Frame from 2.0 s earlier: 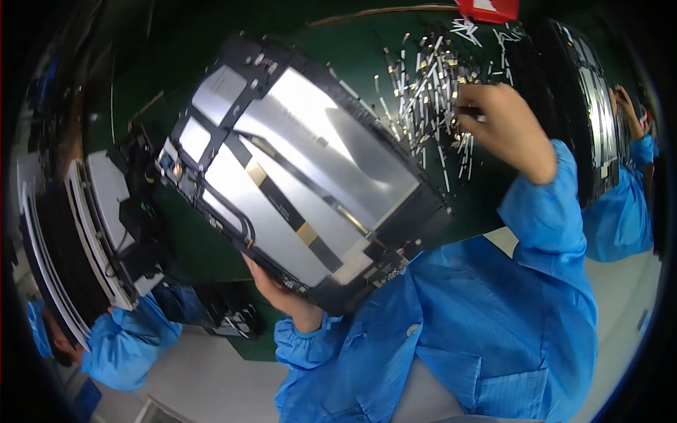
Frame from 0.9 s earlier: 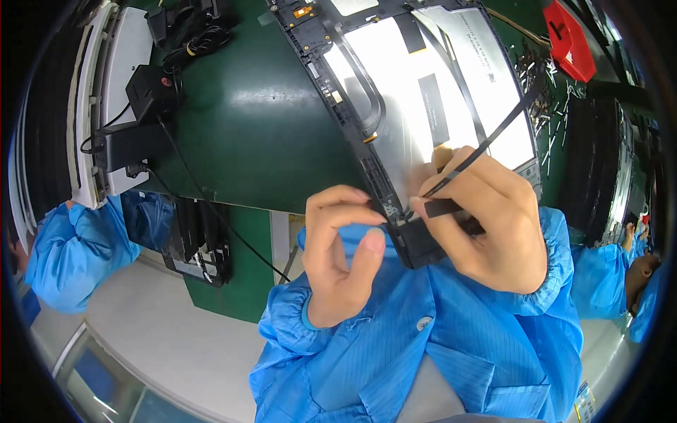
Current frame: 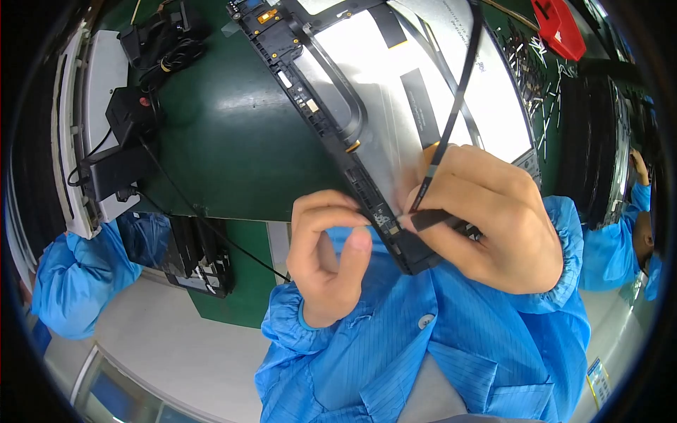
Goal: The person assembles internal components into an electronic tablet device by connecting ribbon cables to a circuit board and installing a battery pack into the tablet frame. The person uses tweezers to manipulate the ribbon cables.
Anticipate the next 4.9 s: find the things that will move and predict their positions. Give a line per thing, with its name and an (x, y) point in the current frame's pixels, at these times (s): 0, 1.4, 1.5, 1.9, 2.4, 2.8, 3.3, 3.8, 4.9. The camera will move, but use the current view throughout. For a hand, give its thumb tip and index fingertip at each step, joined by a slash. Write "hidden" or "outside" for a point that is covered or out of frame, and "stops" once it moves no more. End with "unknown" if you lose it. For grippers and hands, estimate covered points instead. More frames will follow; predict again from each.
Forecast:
open tablet frame with silver backing: (400, 106) (400, 106) (400, 106) (400, 106) (400, 106) (400, 106) (400, 106) (400, 106) (397, 72)
thin black ribbon cable: (458, 106) (362, 288) (376, 262) (398, 260) (400, 296) (322, 296) (360, 199) (372, 197) (397, 156)
flat black tweezers: (431, 219) (420, 250) (430, 254) (473, 275) hidden hidden hidden hidden hidden
left hand: (366, 234)/(357, 219) (373, 250)/(356, 231) (372, 271)/(368, 253) (399, 264)/(388, 249) (392, 254)/(411, 259) (393, 232)/(375, 221) (396, 166)/(396, 151) (397, 170)/(389, 149) (390, 138)/(388, 131)
right hand: (427, 220)/(428, 205) (402, 249)/(402, 222) (406, 242)/(412, 215) (422, 266)/(412, 241) (598, 70)/(597, 60) (608, 87)/(584, 44) (449, 243)/(434, 212) (438, 236)/(424, 208) (441, 246)/(419, 220)

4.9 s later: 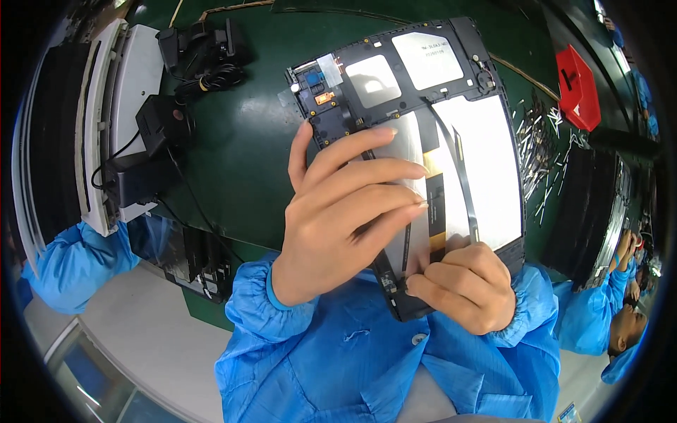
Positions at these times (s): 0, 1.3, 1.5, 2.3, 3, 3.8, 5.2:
thin black ribbon cable: (408, 224) (409, 224) (409, 224) (411, 186) (409, 196) stops
flat black tweezers: hidden hidden hidden hidden hidden (527, 196) (432, 180)
left hand: (406, 211)/(405, 207) (407, 211)/(404, 206) (407, 208)/(406, 204) (394, 332)/(405, 213) (384, 244)/(411, 181) (394, 332)/(399, 259) (392, 319)/(404, 253)
right hand: (431, 299)/(416, 279) (431, 297)/(415, 277) (430, 295)/(414, 276) (424, 296)/(421, 287) (415, 329)/(427, 260) (506, 164)/(430, 146) (413, 183)/(426, 156)

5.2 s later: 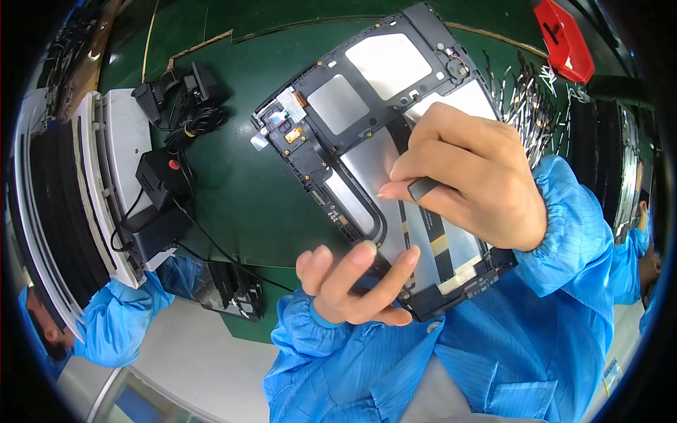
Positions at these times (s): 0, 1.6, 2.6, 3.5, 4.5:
open tablet frame with silver backing: (386, 164) (424, 185) hidden hidden hidden
flat black tweezers: (421, 188) (541, 209) hidden (545, 151) hidden
left hand: (408, 322)/(412, 257) (394, 350)/(330, 250) (348, 242)/(327, 213) (377, 294)/(380, 276) (416, 323)/(440, 268)
right hand: (404, 193)/(409, 166) (515, 209)/(506, 162) unknown

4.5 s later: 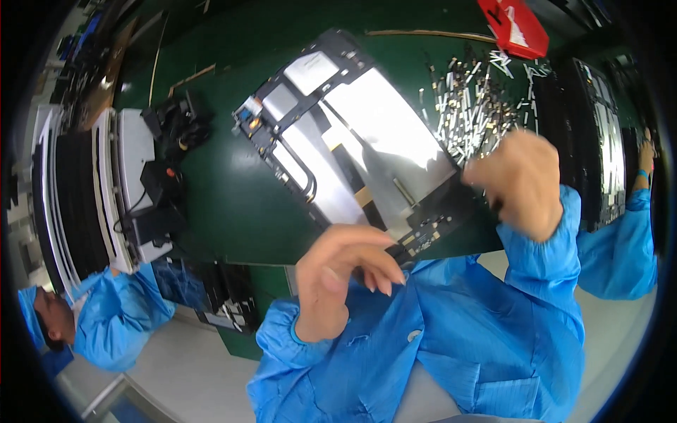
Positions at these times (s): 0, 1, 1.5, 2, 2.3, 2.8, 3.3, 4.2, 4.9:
thin black ribbon cable: hidden (419, 202) (414, 169) (389, 153) (367, 160) (343, 175) (327, 181) (357, 268) (332, 294)
flat black tweezers: hidden (420, 248) (393, 232) (387, 228) (384, 230) (375, 234) (370, 238) (406, 285) hidden
left hand: (330, 274)/(376, 238) (346, 291)/(353, 272) (298, 281)/(346, 258) (345, 253)/(338, 244) (344, 252)/(338, 244) (344, 257)/(335, 246) (352, 244)/(335, 239) (358, 278)/(351, 268) (358, 257)/(345, 253)
right hand: (478, 173)/(473, 160) (379, 257)/(384, 249) (381, 240)/(379, 228) (385, 233)/(379, 222) (383, 237)/(379, 227) (383, 237)/(378, 229) (379, 240)/(371, 229) (367, 276)/(358, 262) (553, 20)/(560, 24)

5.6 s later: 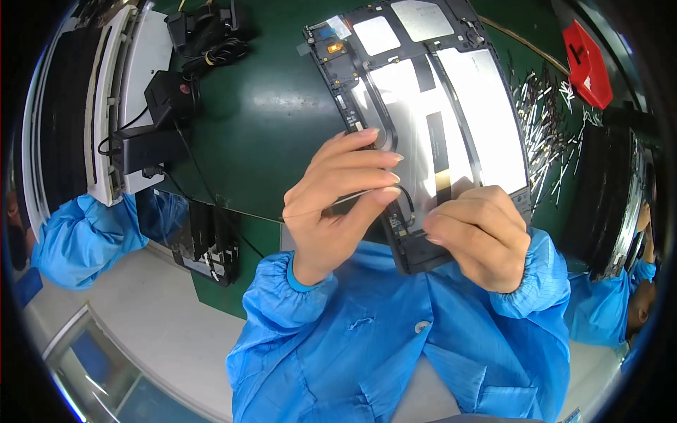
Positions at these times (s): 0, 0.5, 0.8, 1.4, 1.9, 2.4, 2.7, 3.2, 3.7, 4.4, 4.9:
thin black ribbon cable: (360, 194) (362, 192) (362, 191) (417, 178) (416, 176) (413, 175) (414, 170) (415, 141) stops
left hand: (394, 187)/(390, 177) (398, 183)/(391, 172) (400, 183)/(393, 172) (411, 157)/(419, 146) (408, 156)/(419, 149) (409, 158)/(418, 151) (411, 159)/(417, 150) (422, 164)/(407, 101) (427, 218)/(410, 125) (405, 156)/(408, 104) (410, 220)/(354, 144)
right hand: (441, 238)/(436, 219) (443, 241)/(435, 219) (437, 242)/(429, 219) (436, 251)/(426, 226) (438, 243)/(423, 224) (432, 242)/(426, 228) (433, 246)/(426, 230) (433, 245)/(425, 229) (434, 250)/(430, 234) (408, 288)/(419, 221) (512, 195)/(541, 132)

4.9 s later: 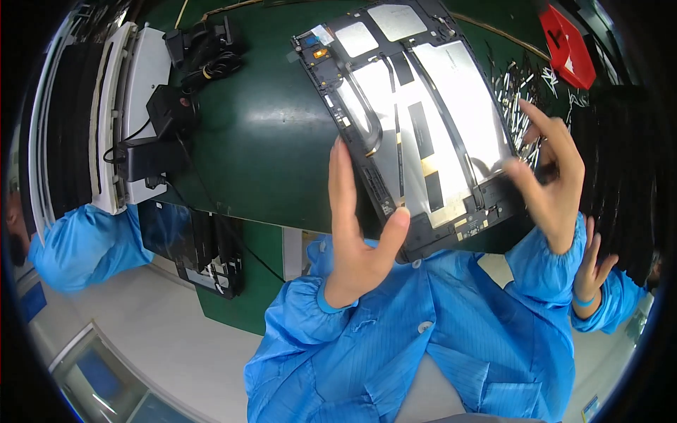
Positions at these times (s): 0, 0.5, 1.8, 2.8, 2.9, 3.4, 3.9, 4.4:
thin black ribbon cable: (399, 137) (381, 143) hidden hidden hidden hidden hidden hidden
thin black ribbon cable: hidden hidden hidden (555, 97) (570, 106) (509, 189) (447, 189) (416, 137)
flat black tweezers: hidden hidden hidden (556, 141) (577, 148) (502, 243) (464, 221) (418, 201)
left hand: (402, 210)/(342, 144) (369, 218)/(319, 170) (295, 188)/(306, 152) (377, 210)/(378, 196) (400, 220)/(408, 205) (437, 244)/(443, 253) (370, 263)/(389, 245) (380, 279)/(374, 216)
right hand: (498, 175)/(519, 112) (509, 183)/(510, 129) (515, 86)/(524, 93) (546, 109)/(545, 104) (559, 110)/(556, 107) (459, 238)/(455, 225) (424, 223)/(431, 217) (415, 207)/(417, 196)

